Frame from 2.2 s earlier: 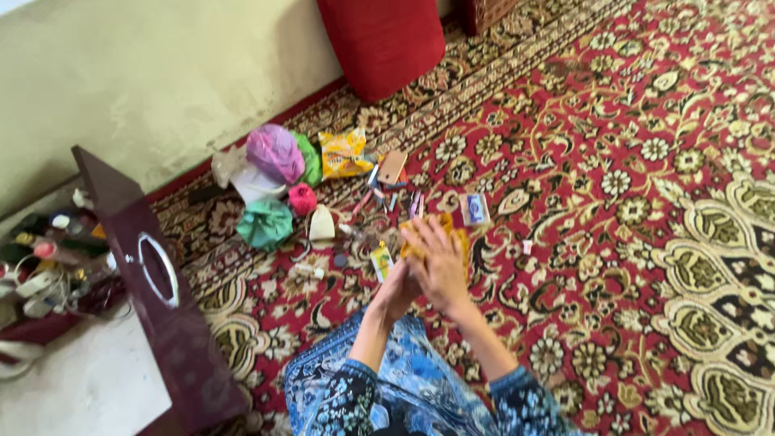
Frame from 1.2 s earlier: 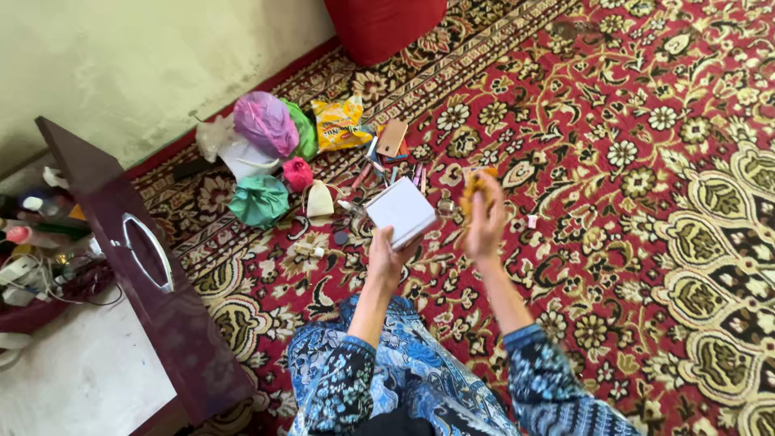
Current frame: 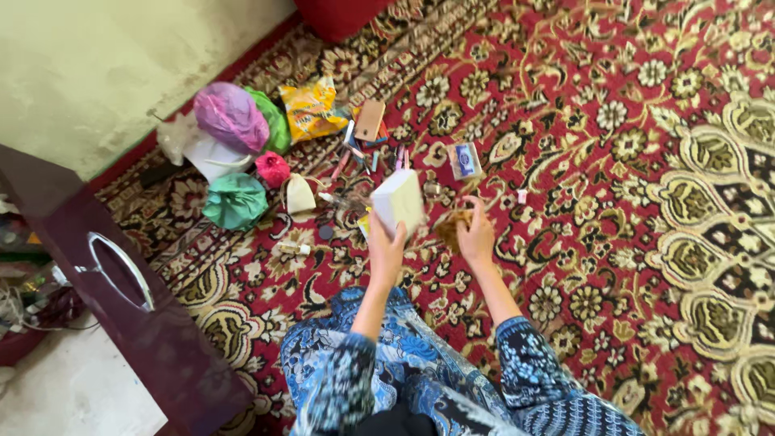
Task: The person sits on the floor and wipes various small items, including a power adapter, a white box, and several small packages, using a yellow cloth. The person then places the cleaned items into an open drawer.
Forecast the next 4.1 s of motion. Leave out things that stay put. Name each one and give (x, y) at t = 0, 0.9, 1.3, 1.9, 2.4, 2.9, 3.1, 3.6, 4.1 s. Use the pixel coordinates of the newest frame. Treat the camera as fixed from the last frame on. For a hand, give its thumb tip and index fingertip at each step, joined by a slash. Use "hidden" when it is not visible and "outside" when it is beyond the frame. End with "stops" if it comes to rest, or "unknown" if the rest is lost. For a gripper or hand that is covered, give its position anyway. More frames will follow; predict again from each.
yellow cloth: (451, 226) (443, 266) (463, 193) (467, 216) (474, 227) (490, 208) (454, 232) (465, 249) (413, 214)
white square box: (397, 202) (432, 222) stops
clear plastic box with blue label: (465, 161) (465, 161) (465, 161) (464, 165) (454, 182) (454, 178) (460, 187) (427, 229) hidden
left hand: (401, 226)/(380, 207) (400, 258)/(397, 233) (391, 254)/(391, 234) (389, 246)/(388, 227) (383, 250)/(380, 233) (378, 258)/(375, 243) (390, 252)/(386, 243) (413, 237)/(412, 234) (413, 240)/(418, 231)
right hand: (463, 216)/(464, 199) (442, 232)/(447, 236) (465, 178)/(490, 163) (460, 181)/(479, 177) (470, 197)/(479, 186) (451, 197)/(465, 162) (443, 205)/(459, 193) (475, 210)/(481, 205) (421, 233)/(419, 210)

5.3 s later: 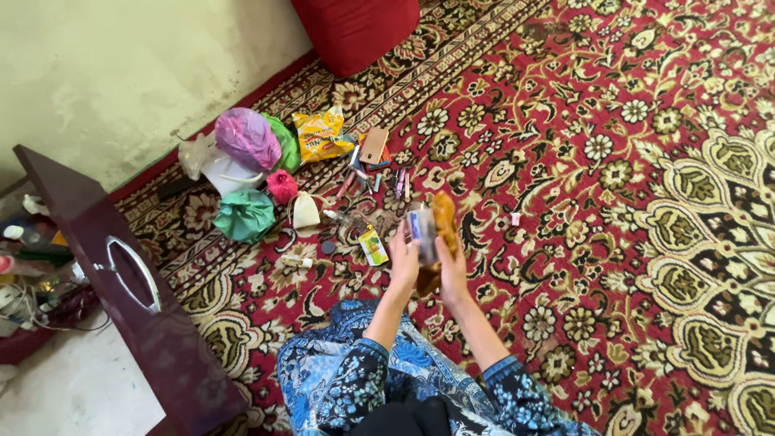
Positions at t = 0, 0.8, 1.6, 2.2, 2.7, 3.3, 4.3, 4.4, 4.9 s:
yellow cloth: (442, 233) (454, 219) (423, 308) (430, 311) (429, 298) (428, 283) (376, 171) (374, 169) (390, 234)
clear plastic box with blue label: (421, 235) (432, 258) (411, 245) (425, 266) (435, 252) (432, 239) hidden hidden (420, 218)
rose-gold phone: (373, 145) (373, 145) (373, 145) (373, 145) (373, 145) (373, 145) (376, 134) (376, 135) (382, 192)
red crayon box: (383, 159) (383, 159) (383, 159) (383, 159) (383, 159) (383, 159) (363, 133) (362, 134) (366, 199)
left hand: (416, 237)/(410, 222) (419, 248)/(421, 238) (384, 239)/(396, 232) (370, 267)/(386, 261) (366, 276)/(377, 270) (357, 270)/(369, 263) (312, 238)/(324, 230) (307, 239)/(319, 232) (326, 236)/(333, 232)
right hand: (440, 241)/(441, 226) (461, 219)/(455, 214) (431, 293)/(424, 278) (438, 272)/(426, 281) (428, 263)/(417, 267) (430, 249)/(434, 254) (368, 151)/(392, 145) (365, 154)/(392, 150) (380, 211)/(380, 210)

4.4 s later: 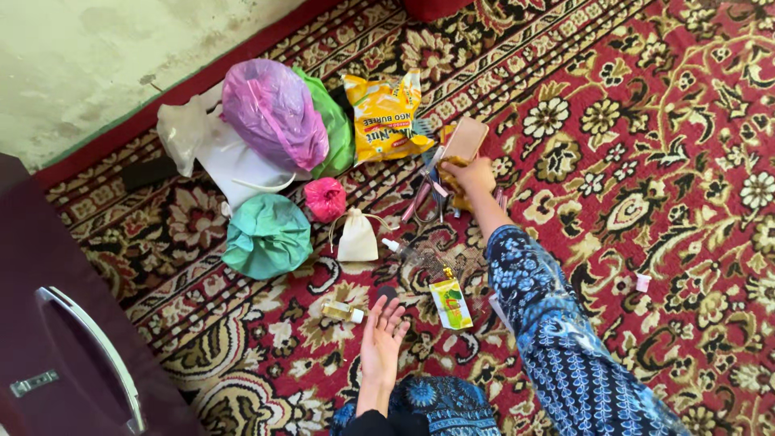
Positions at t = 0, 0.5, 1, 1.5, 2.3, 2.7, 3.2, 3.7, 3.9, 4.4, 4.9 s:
yellow cloth: (453, 189) (479, 301) (488, 340) (540, 366) (555, 316) (556, 402) (572, 360) (487, 347) (503, 375) (492, 352) (578, 426)
rose-gold phone: (465, 142) (478, 248) (484, 326) (508, 379) (570, 407) (564, 386) (584, 346) (581, 359) stops
red crayon box: (446, 138) (452, 251) (452, 310) (460, 331) (469, 338) (469, 338) (469, 338) (469, 338) (463, 330) (473, 348) (504, 366)
left hand: (371, 314)/(385, 298) (398, 311)/(404, 299) (455, 322)/(446, 306) (472, 328)/(475, 316) (511, 343)/(512, 329) (506, 335)/(508, 323) (483, 354)/(478, 339) (452, 355)/(453, 342) (437, 353)/(439, 341) (428, 338)/(427, 327) (463, 350)/(493, 335)
right hand: (444, 166)/(482, 164) (469, 267)/(465, 260) (477, 337)/(486, 330) (544, 361)/(552, 348) (556, 331)/(531, 335) (563, 378)/(553, 373) (570, 326)/(565, 328) (474, 352)/(497, 331) (451, 344)/(488, 315) (476, 341)/(475, 331) (524, 429)/(524, 370)

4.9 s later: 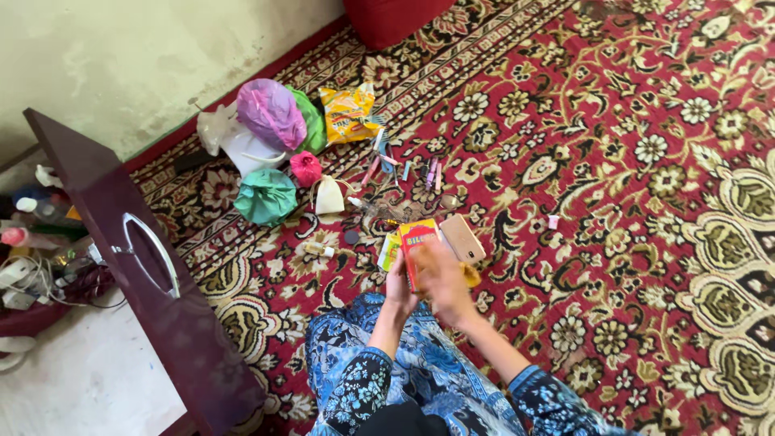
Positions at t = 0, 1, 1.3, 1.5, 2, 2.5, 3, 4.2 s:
yellow cloth: (461, 274) (480, 228) (461, 299) (465, 319) (475, 316) (476, 291) (475, 273) (438, 283)
red crayon box: (420, 249) (465, 253) (447, 239) (454, 241) (464, 254) (471, 238) (463, 240) (463, 240)
left hand: (399, 251)/(422, 243) (472, 250)/(445, 244) (452, 237)/(425, 234) (455, 240)/(435, 237) (460, 264)/(446, 250) (432, 275)/(418, 265) (396, 275)/(390, 269) (372, 274)/(365, 267)
right hand: (425, 275)/(429, 245) (488, 229)/(460, 223) (474, 270)/(452, 268) (468, 297)/(457, 288) (483, 282)/(482, 279) (484, 252)/(486, 252) (472, 256)/(491, 259) (396, 260)/(407, 254)

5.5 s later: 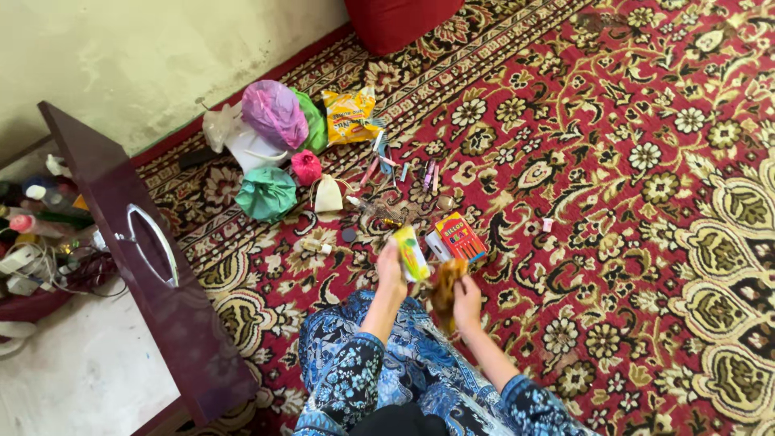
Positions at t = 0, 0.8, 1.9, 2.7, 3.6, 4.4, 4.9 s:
yellow cloth: (446, 291) (458, 330) stops
white square box: (437, 246) (437, 246) (437, 246) (437, 246) (437, 246) (437, 246) (451, 227)
red crayon box: (460, 240) (460, 240) (460, 240) (469, 237) (460, 241) (420, 254) (420, 254)
yellow-green packet: (411, 253) (425, 271) (469, 230) (465, 238) (459, 242) (420, 266) (420, 266)
left hand: (395, 243)/(401, 237) (405, 258)/(398, 255) (413, 274)/(415, 271) (409, 274)/(409, 270) (402, 271)/(402, 266) (390, 269)/(390, 265) (385, 273)/(386, 268)
right hand: (455, 278)/(449, 273) (453, 279)/(444, 276) (466, 233)/(486, 218) (459, 243)/(478, 242) (452, 246)/(454, 248) (431, 252)/(453, 238) (443, 251)/(473, 221)

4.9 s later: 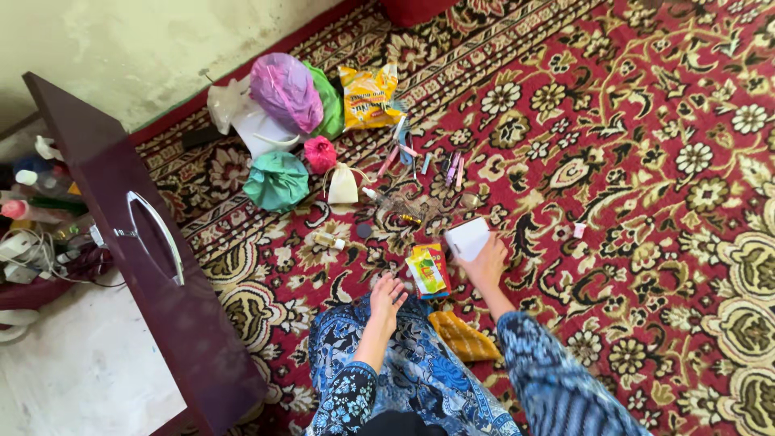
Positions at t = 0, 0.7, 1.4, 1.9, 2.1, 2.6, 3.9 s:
white square box: (467, 239) (345, 297) outside outside outside outside outside
left hand: (391, 278)/(392, 271) (345, 293)/(352, 283) outside/(58, 434) (53, 428)/(53, 424) (94, 405)/(85, 409) (107, 399)/(84, 398) (61, 398)/(65, 409)
right hand: (455, 260)/(490, 231) (389, 268)/(389, 253) (113, 394)/(114, 365) (46, 399)/(63, 389) (57, 387)/(71, 377) (69, 367)/(82, 360) (43, 378)/(54, 374)

